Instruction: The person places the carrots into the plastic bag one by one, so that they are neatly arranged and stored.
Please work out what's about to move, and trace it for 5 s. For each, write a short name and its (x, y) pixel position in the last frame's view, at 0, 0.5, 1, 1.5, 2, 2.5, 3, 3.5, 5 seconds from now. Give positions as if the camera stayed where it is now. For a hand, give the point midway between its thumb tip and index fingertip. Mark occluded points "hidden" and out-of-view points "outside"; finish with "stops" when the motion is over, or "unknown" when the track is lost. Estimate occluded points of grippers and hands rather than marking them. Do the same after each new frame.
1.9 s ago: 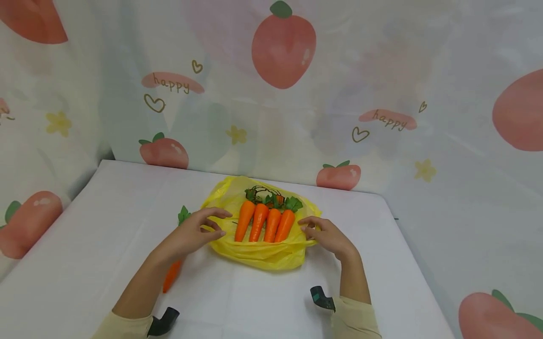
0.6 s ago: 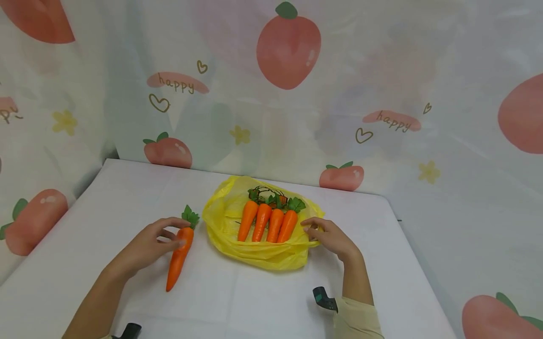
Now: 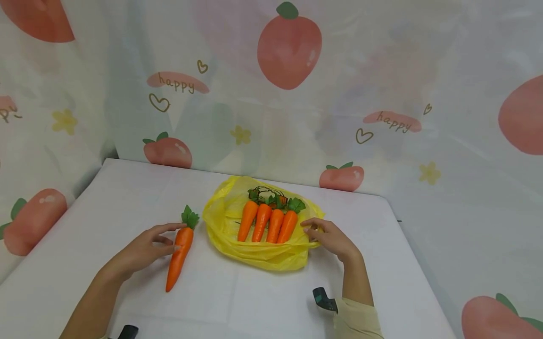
orange toy carrot with green leaves: (180, 253) (180, 253) (181, 252) (179, 251) (176, 247) (175, 241) (180, 239) (187, 231) (223, 223)
left hand: (194, 236) (195, 241) (197, 244) (196, 244) (194, 238) (192, 231) (196, 231) (202, 226) (238, 220)

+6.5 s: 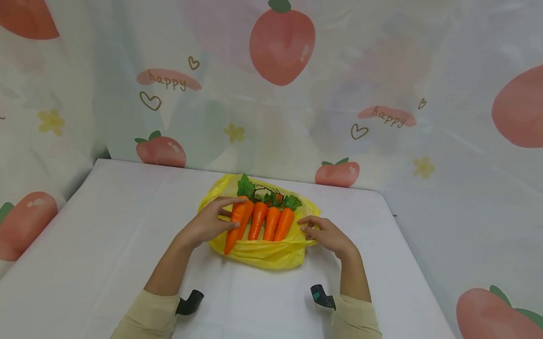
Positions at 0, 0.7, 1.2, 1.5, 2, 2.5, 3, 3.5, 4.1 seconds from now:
left hand: (253, 213) (254, 207) (250, 201) (247, 203) (246, 207) (245, 208) (245, 208) (245, 206) (249, 207)

